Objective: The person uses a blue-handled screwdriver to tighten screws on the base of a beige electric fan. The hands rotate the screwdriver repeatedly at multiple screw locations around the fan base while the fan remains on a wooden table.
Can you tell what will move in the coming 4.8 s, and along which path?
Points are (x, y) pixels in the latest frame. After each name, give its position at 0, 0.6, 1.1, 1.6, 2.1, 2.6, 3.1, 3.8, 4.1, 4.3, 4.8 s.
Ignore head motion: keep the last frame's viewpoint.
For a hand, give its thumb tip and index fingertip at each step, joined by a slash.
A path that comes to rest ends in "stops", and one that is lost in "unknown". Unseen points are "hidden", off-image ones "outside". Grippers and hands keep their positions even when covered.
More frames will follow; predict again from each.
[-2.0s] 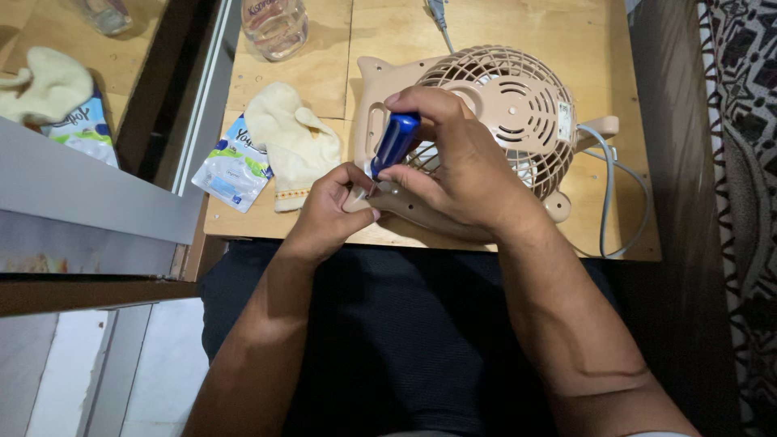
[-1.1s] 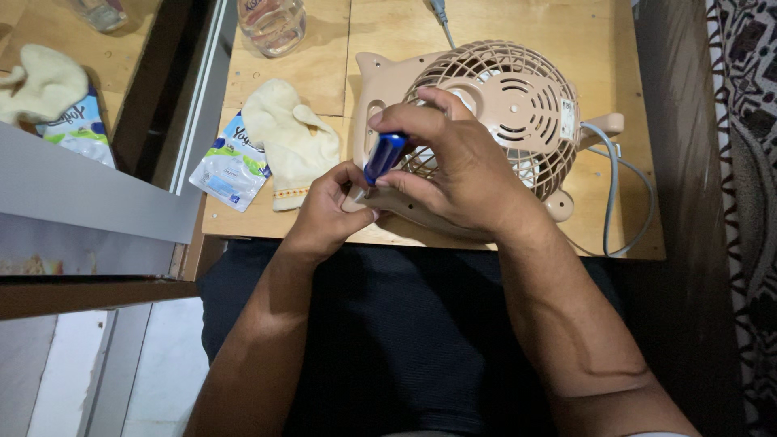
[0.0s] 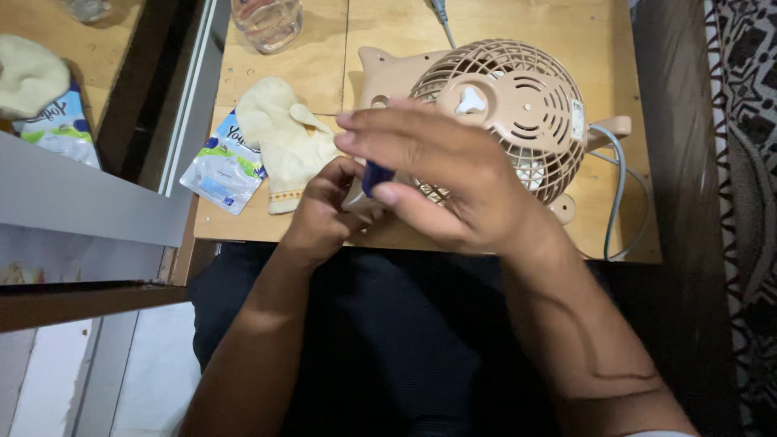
blue-handled screwdriver: (375, 180) (382, 188) (392, 171) (385, 180) (376, 188) (377, 174) (360, 187) (384, 183) (370, 185) (370, 177) (375, 177)
left hand: (381, 212)/(371, 182) (372, 197)/(361, 201) (378, 201)/(376, 197) (373, 204)/(359, 202) (380, 207)/(376, 195) (375, 201)/(368, 202) (373, 209)/(376, 179) (370, 208)/(380, 195) (375, 207)/(365, 198) (370, 195)/(368, 199) (367, 205)/(371, 201)
right hand: (376, 192)/(352, 144) (346, 202)/(392, 161) (375, 199)/(373, 166) (349, 218)/(376, 169) (374, 201)/(376, 189) (359, 205)/(383, 172) (370, 202)/(372, 187) (373, 202)/(375, 173) (369, 199)/(379, 183) (368, 198)/(381, 165) (371, 200)/(374, 181)

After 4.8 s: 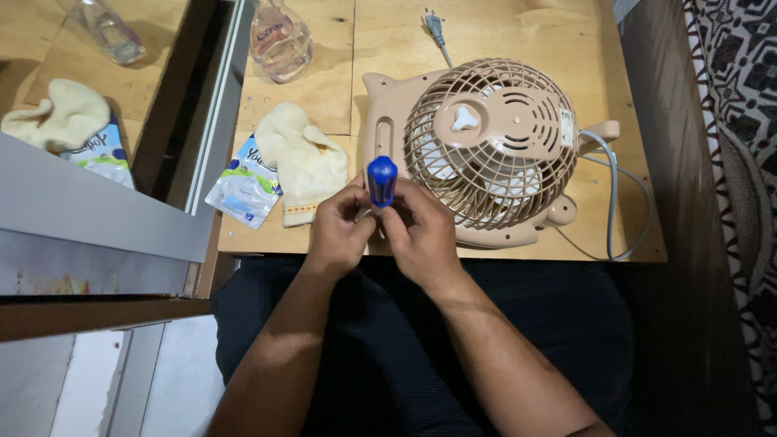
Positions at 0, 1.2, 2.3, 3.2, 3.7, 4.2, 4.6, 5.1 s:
blue-handled screwdriver: (381, 185) (373, 187) (384, 194) (381, 198) (379, 198) (380, 202) (379, 202) (385, 193)
right hand: (378, 206)/(380, 188) (379, 205)/(385, 175) (376, 208)/(396, 168) (377, 208)/(405, 182) (375, 206)/(402, 183) (374, 211)/(396, 167) (381, 211)/(404, 160) (375, 210)/(397, 161)

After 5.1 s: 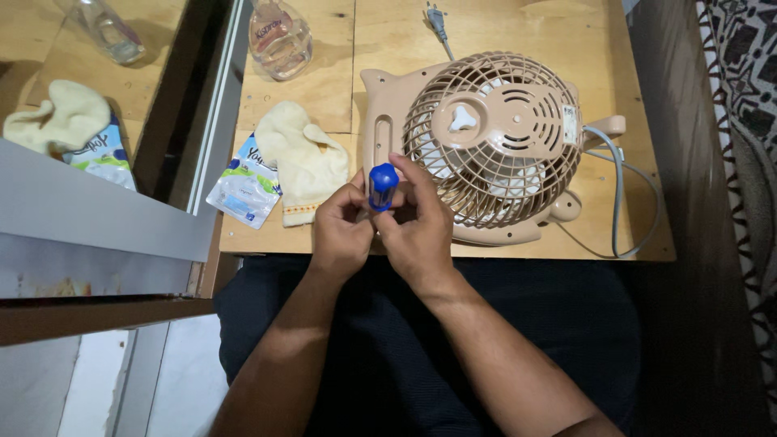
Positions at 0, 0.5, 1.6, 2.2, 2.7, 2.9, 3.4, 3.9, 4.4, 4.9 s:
blue-handled screwdriver: (382, 189) (383, 189) (382, 190) (398, 180) (552, 198) (518, 202) (484, 185) (460, 192) (450, 202) (457, 218)
left hand: (384, 211)/(373, 209) (377, 211)/(376, 209) (387, 213)/(380, 201) (384, 214)/(374, 176) (397, 218)/(381, 171) (399, 217)/(384, 170) (395, 211)/(379, 165) (401, 220)/(381, 174) (402, 206)/(380, 170) (404, 210)/(386, 176)
right hand: (373, 207)/(394, 156) (367, 203)/(391, 162) (375, 205)/(399, 155) (383, 199)/(389, 171) (486, 193)/(601, 150) (462, 204)/(504, 166) (451, 207)/(463, 179) (438, 217)/(456, 193) (437, 224)/(444, 208) (435, 228)/(444, 219)

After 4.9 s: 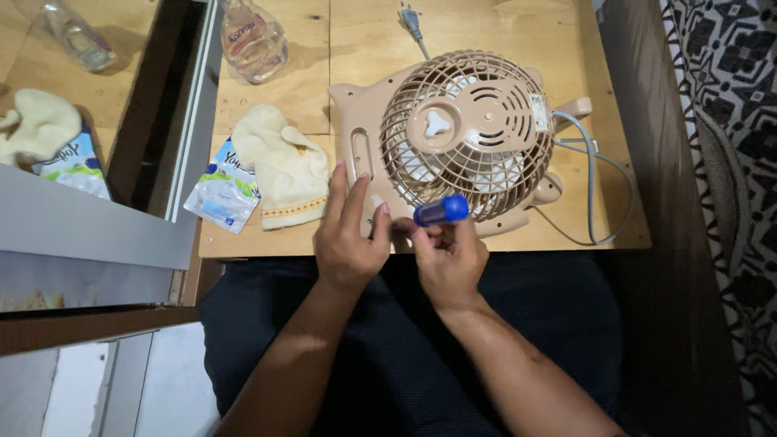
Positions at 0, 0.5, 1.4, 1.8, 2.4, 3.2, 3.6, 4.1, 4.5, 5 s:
blue-handled screwdriver: (436, 212) (437, 200) (556, 246) (537, 255) (527, 261) (486, 241) (482, 236) (471, 237) (465, 237) (465, 236)
left hand: (384, 206)/(364, 174) (394, 229)/(375, 201) (437, 241)/(416, 213) (439, 241)/(413, 216) (438, 242)/(413, 221) (436, 241)/(415, 220) (437, 236)/(414, 214) (487, 258)/(458, 214) (463, 240)/(456, 213) (452, 242)/(446, 225)
right hand: (415, 224)/(423, 214) (430, 229)/(434, 224) (481, 238)/(483, 231) (469, 240)/(475, 233) (462, 247)/(475, 238) (452, 240)/(452, 230) (449, 235)/(448, 228) (449, 239)/(453, 233) (452, 242)/(448, 232) (454, 244)/(448, 233)

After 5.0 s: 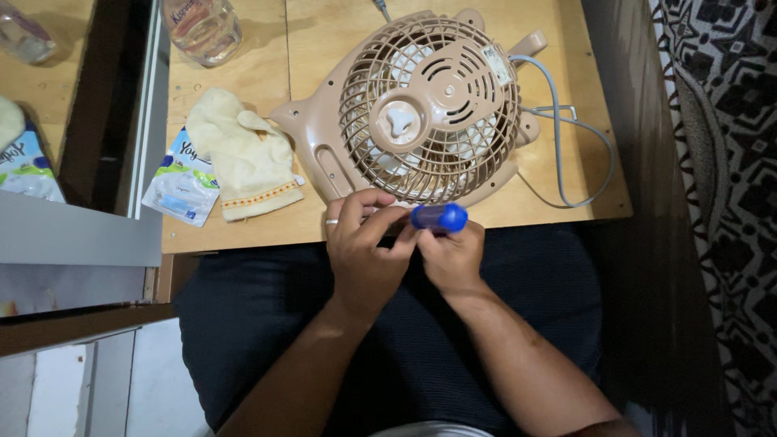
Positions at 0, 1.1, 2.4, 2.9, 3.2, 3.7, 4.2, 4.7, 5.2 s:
left hand: (414, 225)/(406, 208) (419, 220)/(381, 173) (423, 212)/(394, 171) (412, 218)/(394, 177) (406, 220)/(392, 177) (426, 215)/(404, 184) (416, 219)/(418, 192) (407, 220)/(421, 180) (416, 218)/(417, 195)

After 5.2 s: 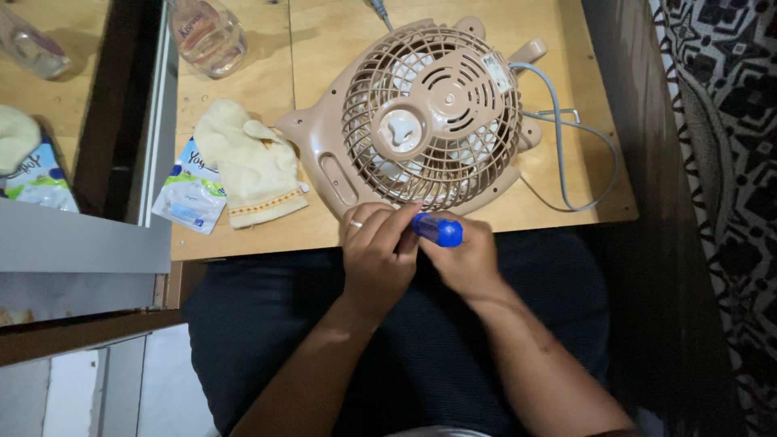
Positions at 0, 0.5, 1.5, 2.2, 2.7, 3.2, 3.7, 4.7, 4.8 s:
blue-handled screwdriver: (433, 228) (429, 233) (427, 233) (426, 229) stops
left hand: (418, 224)/(419, 201) (419, 229)/(417, 204) (420, 238)/(417, 210) (420, 234)/(414, 221) (420, 236)/(414, 217) (425, 230)/(416, 219) (422, 228)/(411, 221) (419, 233)/(417, 217) (421, 232)/(417, 216)
right hand: (419, 232)/(419, 219) (441, 237)/(430, 216) (407, 239)/(441, 219) (427, 247)/(444, 207) (439, 246)/(420, 228) (442, 244)/(425, 224) (430, 233)/(430, 212) (437, 237)/(433, 212) (450, 240)/(428, 211)

